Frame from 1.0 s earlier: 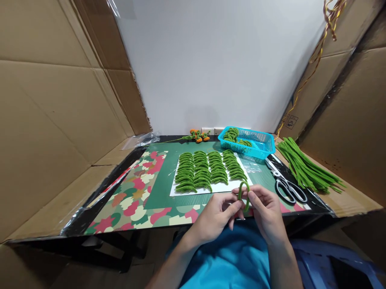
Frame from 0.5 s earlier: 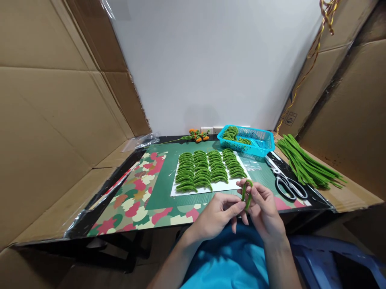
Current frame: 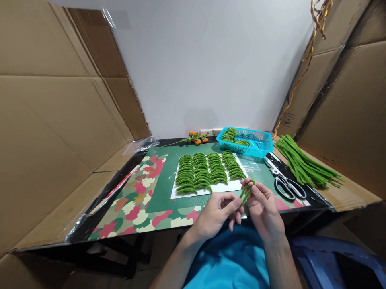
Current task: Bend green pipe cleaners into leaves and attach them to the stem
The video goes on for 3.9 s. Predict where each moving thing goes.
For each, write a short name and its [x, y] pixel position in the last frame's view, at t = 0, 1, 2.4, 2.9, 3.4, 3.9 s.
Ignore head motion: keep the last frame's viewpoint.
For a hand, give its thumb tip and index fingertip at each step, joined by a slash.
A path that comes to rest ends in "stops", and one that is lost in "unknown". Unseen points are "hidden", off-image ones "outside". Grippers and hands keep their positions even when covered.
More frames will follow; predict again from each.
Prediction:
left hand: [245, 198]/[243, 214] [242, 194]/[236, 201] [246, 203]/[240, 204] [244, 200]/[239, 202] [247, 200]/[244, 204] [229, 182]/[239, 198]
right hand: [251, 187]/[249, 182] [254, 185]/[253, 181] [256, 184]/[254, 182] [254, 185]/[252, 182] [256, 185]/[253, 181] [246, 197]/[242, 199]

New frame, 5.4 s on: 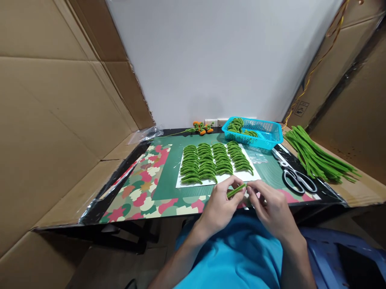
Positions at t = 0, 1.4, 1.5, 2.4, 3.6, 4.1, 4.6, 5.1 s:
green pipe cleaner: [236, 190] [232, 183] [232, 183] [236, 190] [236, 188] [239, 187] [242, 183] [244, 184]
left hand: [246, 188]/[246, 191] [241, 181]/[242, 181] [240, 181]/[241, 181] [248, 190]/[244, 193] [250, 191]/[246, 196] [253, 190]/[247, 195] [244, 178]/[244, 190] [247, 183]/[237, 200]
right hand: [249, 190]/[243, 190] [245, 186]/[239, 182] [245, 186]/[239, 182] [250, 191]/[245, 198] [251, 185]/[249, 192] [252, 179]/[249, 186] stops

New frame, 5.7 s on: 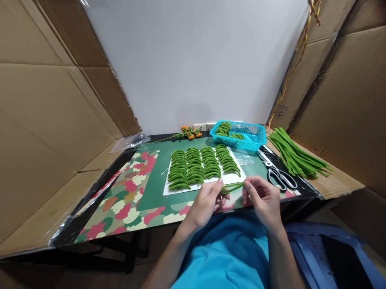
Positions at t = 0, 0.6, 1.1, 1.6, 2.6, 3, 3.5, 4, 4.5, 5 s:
left hand: [226, 177]/[226, 196] [229, 178]/[224, 198] [228, 179]/[222, 200] [229, 180]/[220, 199] [230, 184]/[220, 205] [231, 186]/[227, 200] [232, 187]/[232, 186] [228, 182]/[234, 189] [229, 185]/[232, 191] [227, 182]/[229, 189]
right hand: [245, 182]/[243, 187] [244, 184]/[242, 188] [244, 183]/[242, 187] [244, 185]/[243, 189] [243, 182]/[241, 187] [244, 180]/[243, 186] [242, 186]/[240, 189] [237, 190]/[237, 195] stops

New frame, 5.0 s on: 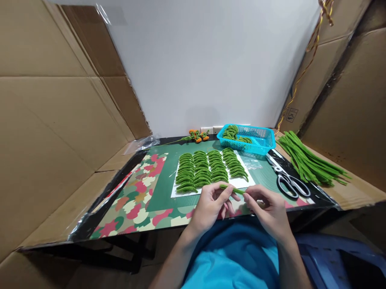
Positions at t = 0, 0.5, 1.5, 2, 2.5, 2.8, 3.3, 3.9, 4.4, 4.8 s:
green pipe cleaner: [233, 189] [233, 190] [224, 187] [206, 175] [205, 170] [206, 168] [214, 174] [213, 179] [209, 179] [208, 179]
black and white scissors: [282, 177] [282, 177] [266, 173] [233, 193] [226, 203] [219, 206] [224, 201] [221, 204] [218, 202] [218, 203]
left hand: [235, 186]/[237, 193] [235, 187]/[232, 192] [225, 181]/[226, 178] [212, 175]/[213, 177] [206, 167]/[207, 165] [206, 164]/[209, 163] [216, 176]/[222, 173] [216, 180]/[225, 178] [209, 178]/[219, 179] [211, 179]/[219, 179]
right hand: [245, 196]/[245, 199] [264, 181]/[263, 185] [271, 185]/[279, 174] [250, 230]/[225, 183] [245, 228]/[211, 211] [237, 226]/[207, 217] [226, 222]/[211, 206] [217, 229]/[209, 201] [208, 224]/[209, 208] [206, 218]/[207, 205]

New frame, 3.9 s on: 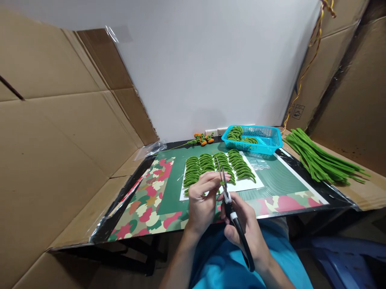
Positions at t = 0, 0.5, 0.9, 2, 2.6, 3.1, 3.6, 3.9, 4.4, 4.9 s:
green pipe cleaner: [220, 180] [215, 180] [215, 180] [216, 183] [217, 184] [220, 186] [224, 184] [235, 187] [240, 188] [241, 193]
black and white scissors: [229, 205] [226, 203] [225, 203] [227, 203] [227, 205] [229, 204] [236, 205] [272, 204] [283, 176] [279, 172]
left hand: [223, 181]/[232, 178] [216, 180]/[226, 180] [218, 180]/[226, 180] [219, 180]/[227, 183] [218, 180]/[228, 185] [222, 180]/[228, 187] [225, 184]/[230, 187] [233, 191]/[238, 187] [236, 194]/[242, 189] [236, 196]/[243, 190]
right hand: [225, 229]/[217, 202] [217, 224]/[217, 209] [215, 219]/[216, 206] [218, 219]/[211, 203] [216, 222]/[217, 205] [222, 224]/[222, 211] [222, 222]/[222, 209] [260, 214]/[253, 186] [288, 184]/[284, 172] [287, 178]/[281, 169]

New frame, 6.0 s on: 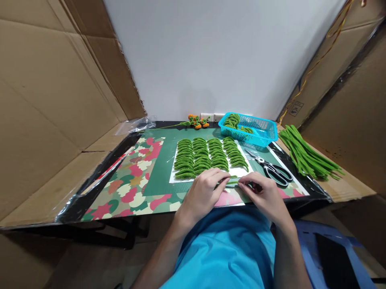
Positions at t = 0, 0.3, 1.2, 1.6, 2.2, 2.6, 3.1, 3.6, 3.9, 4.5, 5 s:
left hand: [229, 180]/[233, 178] [229, 181]/[233, 181] [229, 182]/[230, 184] [229, 182]/[230, 185] [229, 180]/[230, 182] [227, 178]/[227, 181] [226, 176]/[227, 175] [226, 174]/[222, 180] [223, 173]/[221, 182] stops

